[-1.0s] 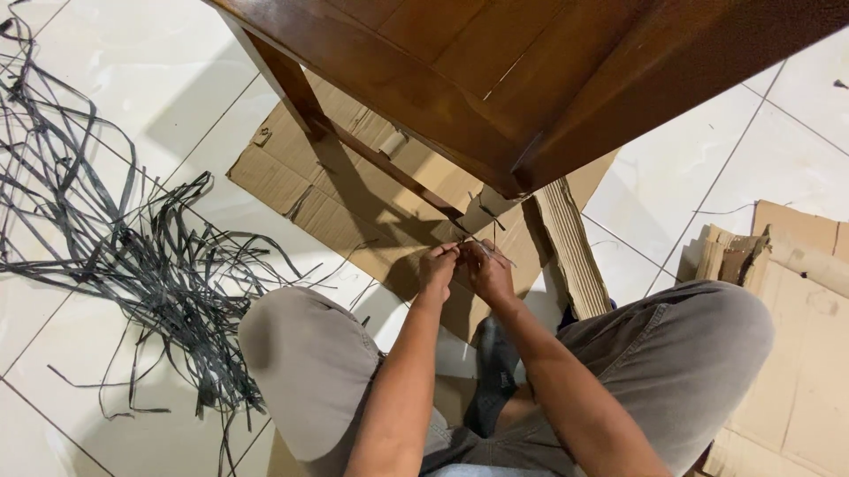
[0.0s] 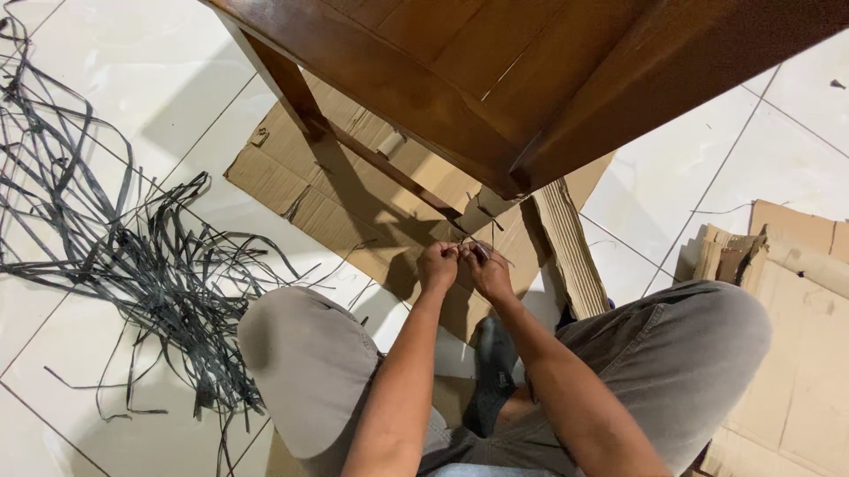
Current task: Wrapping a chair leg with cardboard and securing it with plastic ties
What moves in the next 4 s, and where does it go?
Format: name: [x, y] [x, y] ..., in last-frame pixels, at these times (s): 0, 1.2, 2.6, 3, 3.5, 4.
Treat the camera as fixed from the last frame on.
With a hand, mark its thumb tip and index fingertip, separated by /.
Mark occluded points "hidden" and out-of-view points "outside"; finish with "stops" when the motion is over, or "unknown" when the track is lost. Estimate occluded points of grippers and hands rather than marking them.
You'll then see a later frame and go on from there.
small metal cutter: [488, 252] [488, 251] [482, 251] [484, 251] [489, 258] [513, 242]
left hand: [452, 249]/[454, 247] [449, 249]/[456, 249] [447, 245]/[455, 249] [447, 245]/[455, 248] [444, 237]/[452, 237] [414, 203]/[419, 201]
right hand: [462, 252]/[463, 250] [465, 251]/[464, 249] [470, 252]/[470, 250] [477, 252]/[483, 252] [483, 258]/[486, 260] [507, 228]/[507, 223]

